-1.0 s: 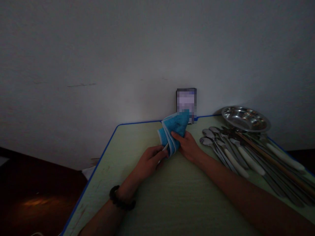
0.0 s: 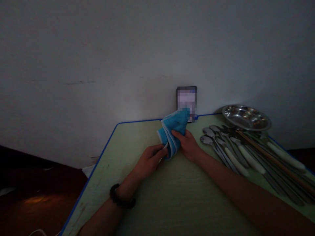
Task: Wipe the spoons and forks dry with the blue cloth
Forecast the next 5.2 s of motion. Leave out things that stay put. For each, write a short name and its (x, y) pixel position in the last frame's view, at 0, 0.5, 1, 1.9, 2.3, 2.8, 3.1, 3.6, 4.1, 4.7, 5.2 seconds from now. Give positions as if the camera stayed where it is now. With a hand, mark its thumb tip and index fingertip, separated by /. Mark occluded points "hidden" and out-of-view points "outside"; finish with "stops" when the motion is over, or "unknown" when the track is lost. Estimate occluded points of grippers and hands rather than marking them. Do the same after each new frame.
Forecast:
metal spoon: (166, 147) (166, 148) (168, 153) (168, 150) (168, 148) (168, 147) (168, 146) (167, 146) (164, 140) stops
left hand: (168, 149)/(166, 158) (170, 152)/(166, 161) (166, 162)/(165, 166) (169, 157)/(163, 167) (170, 153)/(163, 166) (170, 150)/(164, 165) (169, 149)/(165, 164) (169, 148)/(164, 165) (161, 145)/(157, 159) (163, 146)/(158, 160) (164, 146)/(158, 160)
right hand: (173, 131)/(171, 131) (174, 128)/(173, 127) (178, 126)/(176, 125) (177, 125)/(175, 126) (175, 128)/(173, 127) (175, 127)/(173, 127) (175, 126)/(172, 127) (172, 132)/(171, 130) (175, 129)/(171, 126) (174, 137)/(176, 135) (169, 141)/(170, 130)

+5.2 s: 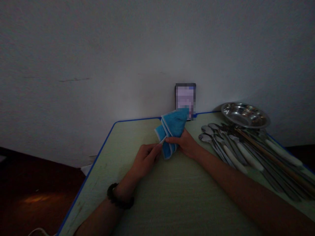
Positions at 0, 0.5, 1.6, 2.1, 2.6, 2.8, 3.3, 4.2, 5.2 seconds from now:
left hand: (162, 145)/(156, 159) (162, 145)/(156, 159) (162, 146)/(156, 160) (163, 146)/(157, 161) (164, 148)/(157, 163) (162, 146)/(156, 160) (159, 145)/(154, 159) (165, 151)/(157, 164) (165, 151)/(157, 164)
right hand: (167, 140)/(169, 129) (172, 135)/(173, 132) (170, 130)/(170, 127) (171, 128)/(171, 127) (176, 123)/(172, 127) (172, 126)/(172, 128) (181, 121)/(177, 122) (171, 130)/(170, 129) (171, 130)/(171, 129)

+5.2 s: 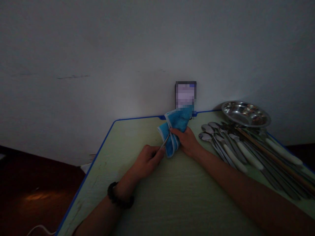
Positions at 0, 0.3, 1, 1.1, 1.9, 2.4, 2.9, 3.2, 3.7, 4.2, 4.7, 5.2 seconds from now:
left hand: (165, 150)/(157, 163) (166, 150)/(158, 163) (165, 149)/(157, 163) (165, 149)/(158, 163) (159, 140)/(154, 153) (161, 144)/(157, 158) (159, 140)/(155, 153) (164, 143)/(157, 157) (163, 144)/(157, 158) (164, 144)/(157, 159) (163, 143)/(157, 159) (165, 145)/(158, 161)
right hand: (171, 129)/(171, 128) (174, 124)/(171, 126) (171, 128)/(171, 127) (172, 127)/(171, 127) (174, 129)/(175, 127) (173, 127)/(174, 126) (174, 126)/(173, 124) (173, 131)/(174, 128) (174, 126)/(174, 127) (172, 127)/(173, 128) (173, 126)/(172, 128) (177, 119)/(173, 121)

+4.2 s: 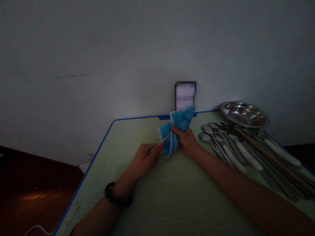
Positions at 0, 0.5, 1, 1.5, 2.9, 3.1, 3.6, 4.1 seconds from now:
blue cloth: (175, 129) (175, 128) (177, 126) (183, 109) (175, 121) (179, 119) (181, 122) (170, 130)
metal spoon: (163, 140) (164, 139) (165, 140) (170, 134) (168, 136) (169, 138) (179, 153) (182, 164)
left hand: (163, 144)/(156, 159) (162, 144)/(156, 159) (164, 146)/(157, 161) (166, 140)/(155, 165) (167, 140)/(163, 164) (168, 144)/(163, 165) (169, 145)/(163, 172) (149, 128)/(149, 132)
right hand: (172, 127)/(172, 129) (172, 126)/(171, 128) (176, 119)/(173, 122) (178, 110)/(180, 117) (173, 113)/(172, 122) (182, 106)/(177, 112) (175, 112)/(169, 120) (161, 133)/(158, 142)

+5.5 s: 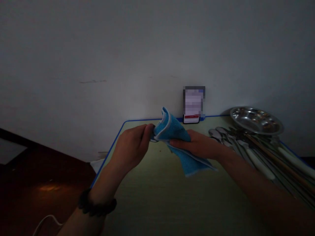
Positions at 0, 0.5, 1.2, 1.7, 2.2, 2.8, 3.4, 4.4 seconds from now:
blue cloth: (179, 141) (190, 137) (184, 142) (183, 145) (182, 155) (185, 157) (190, 160) (190, 163)
metal spoon: (157, 139) (163, 135) (158, 138) (161, 139) (159, 138) (161, 139) stops
left hand: (152, 128)/(151, 141) (146, 124)/(150, 138) (154, 129)/(152, 144) (158, 132)/(157, 145) (156, 130)/(156, 142) stops
right hand: (171, 143)/(172, 149) (184, 141)/(180, 139) (176, 145)/(175, 147) (175, 149)/(171, 150) (170, 152)/(182, 158) (170, 145)/(170, 138) (170, 146)/(177, 153) (167, 145)/(175, 153)

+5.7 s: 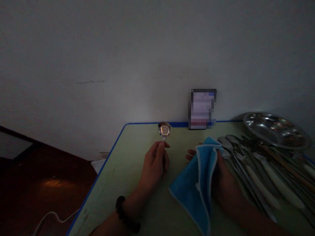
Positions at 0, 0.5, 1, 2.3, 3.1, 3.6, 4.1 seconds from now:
blue cloth: (198, 180) (204, 172) (204, 161) (198, 154) (196, 153) (189, 154) (194, 155)
metal spoon: (163, 142) (178, 154) hidden (192, 170) (192, 157) (204, 144) (189, 176)
left hand: (164, 143)/(168, 147) (177, 159)/(180, 154) (192, 171)/(191, 169) (191, 172)/(187, 190) (188, 173)/(187, 182) (191, 177)/(190, 182) (193, 180)/(190, 187)
right hand: (215, 150)/(197, 149) (221, 146)/(208, 143) (220, 151)/(211, 134) (212, 145)/(205, 143) (211, 149)/(204, 147) (204, 154)/(203, 149) (210, 147)/(206, 146)

